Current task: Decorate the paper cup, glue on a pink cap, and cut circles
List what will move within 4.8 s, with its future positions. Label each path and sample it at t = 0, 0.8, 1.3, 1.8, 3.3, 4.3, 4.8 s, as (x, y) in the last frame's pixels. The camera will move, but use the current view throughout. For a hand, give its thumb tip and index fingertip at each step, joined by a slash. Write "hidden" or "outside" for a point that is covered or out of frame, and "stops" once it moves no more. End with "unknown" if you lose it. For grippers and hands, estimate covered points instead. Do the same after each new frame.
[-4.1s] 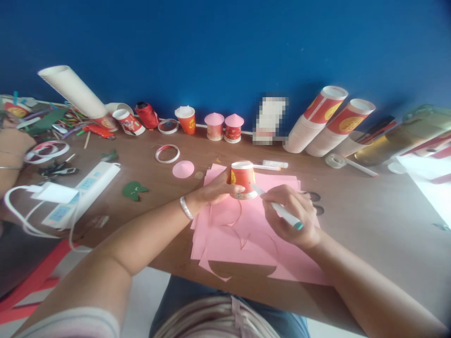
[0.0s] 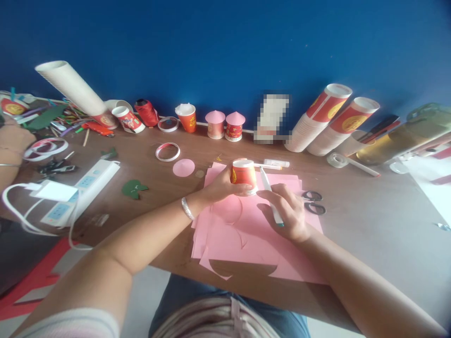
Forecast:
white craft knife with teal end: (272, 198) (260, 208) (267, 205) (272, 201) (263, 208) (273, 201) (271, 201)
left hand: (258, 189)/(254, 177) (255, 194)/(255, 167) (256, 190)/(253, 163) (255, 188)/(254, 170) (254, 192)/(251, 159) unknown
right hand: (264, 201)/(256, 191) (258, 204)/(251, 203) (260, 202)/(256, 195) (263, 197)/(260, 188) (257, 204)/(248, 197) (265, 198)/(259, 191) (263, 198)/(258, 193)

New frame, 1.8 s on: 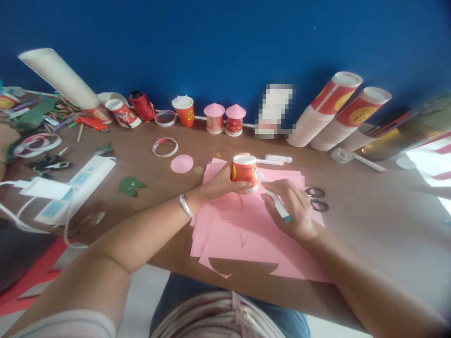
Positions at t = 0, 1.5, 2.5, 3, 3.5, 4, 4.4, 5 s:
white craft knife with teal end: (274, 198) (264, 206) (275, 199) (273, 199) (269, 203) (271, 204) (273, 200) (271, 206)
left hand: (256, 185)/(255, 165) (255, 189)/(252, 155) unknown
right hand: (264, 194)/(261, 185) (258, 202)/(249, 194) (266, 195)/(260, 189) (265, 195)/(259, 190) (262, 199)/(255, 196) (263, 200)/(255, 196) (266, 196)/(260, 192) (264, 201)/(256, 198)

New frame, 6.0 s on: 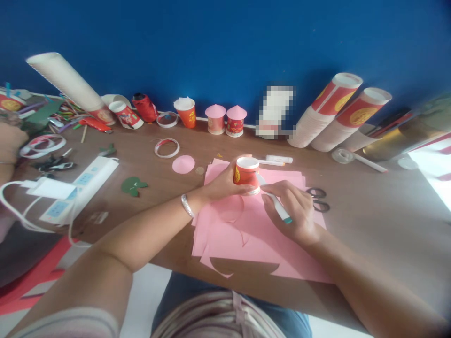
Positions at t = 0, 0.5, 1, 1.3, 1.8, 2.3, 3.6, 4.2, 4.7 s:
white craft knife with teal end: (275, 201) (269, 204) (266, 207) (264, 208) (273, 204) (272, 204) (272, 205) (265, 208) (268, 207)
right hand: (267, 196)/(258, 189) (264, 200)/(255, 196) (260, 201)/(255, 201) (260, 202)/(253, 203) (267, 199)/(257, 195) (267, 197)/(257, 195) (266, 199)/(254, 192) (260, 203)/(250, 200) (264, 201)/(253, 197)

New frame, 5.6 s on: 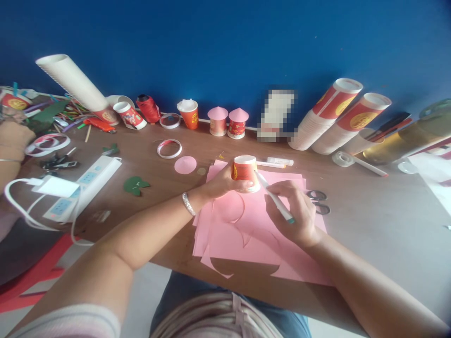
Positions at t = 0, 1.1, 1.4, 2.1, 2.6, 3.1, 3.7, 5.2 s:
white craft knife with teal end: (275, 198) (274, 196) (275, 197) (271, 198) (271, 197) (273, 199) (268, 201) (265, 205)
right hand: (271, 196)/(265, 191) (270, 192)/(265, 189) (269, 193)/(265, 191) (267, 198)/(256, 189) (268, 196)/(258, 189) (269, 197)/(260, 192) (265, 199)/(255, 191) (265, 203)/(252, 193)

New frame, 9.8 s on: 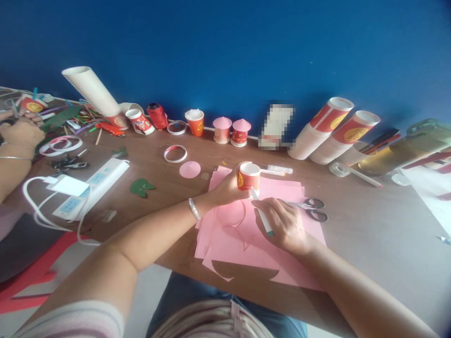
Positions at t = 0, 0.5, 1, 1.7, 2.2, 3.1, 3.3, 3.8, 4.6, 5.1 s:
white craft knife with teal end: (261, 212) (259, 212) (258, 214) (257, 215) (256, 218) (277, 185) (278, 184) (272, 187) stops
right hand: (266, 211)/(253, 204) (262, 210)/(248, 200) (262, 211)/(249, 203) (261, 212)/(249, 207) (258, 218)/(246, 213) (277, 193)/(266, 187) (273, 191)/(266, 184) (271, 193)/(263, 187) (270, 192)/(266, 186) (259, 195)/(263, 184)

